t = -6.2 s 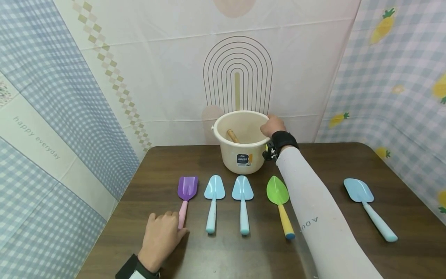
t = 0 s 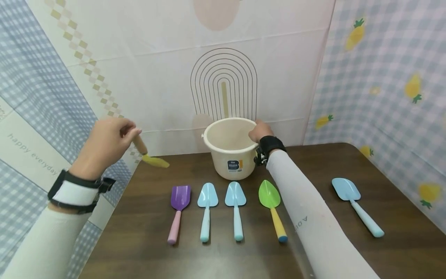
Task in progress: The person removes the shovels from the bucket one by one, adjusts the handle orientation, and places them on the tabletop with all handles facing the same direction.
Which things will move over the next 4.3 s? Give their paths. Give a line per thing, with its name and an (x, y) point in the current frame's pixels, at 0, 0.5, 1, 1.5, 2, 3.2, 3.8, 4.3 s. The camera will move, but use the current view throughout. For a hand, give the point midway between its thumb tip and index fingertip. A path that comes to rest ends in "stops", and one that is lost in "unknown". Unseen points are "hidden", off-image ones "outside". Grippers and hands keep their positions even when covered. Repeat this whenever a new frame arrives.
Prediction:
yellow shovel with wooden handle: (146, 157) (122, 192) (131, 207) (138, 202) (143, 206) (146, 212) stops
left hand: (140, 131) (110, 172) (119, 192) (128, 202) (137, 218) (143, 233) (145, 210) (179, 171)
right hand: (255, 129) (254, 129) (255, 129) (255, 130) (255, 130) (255, 130) (256, 122) (268, 111)

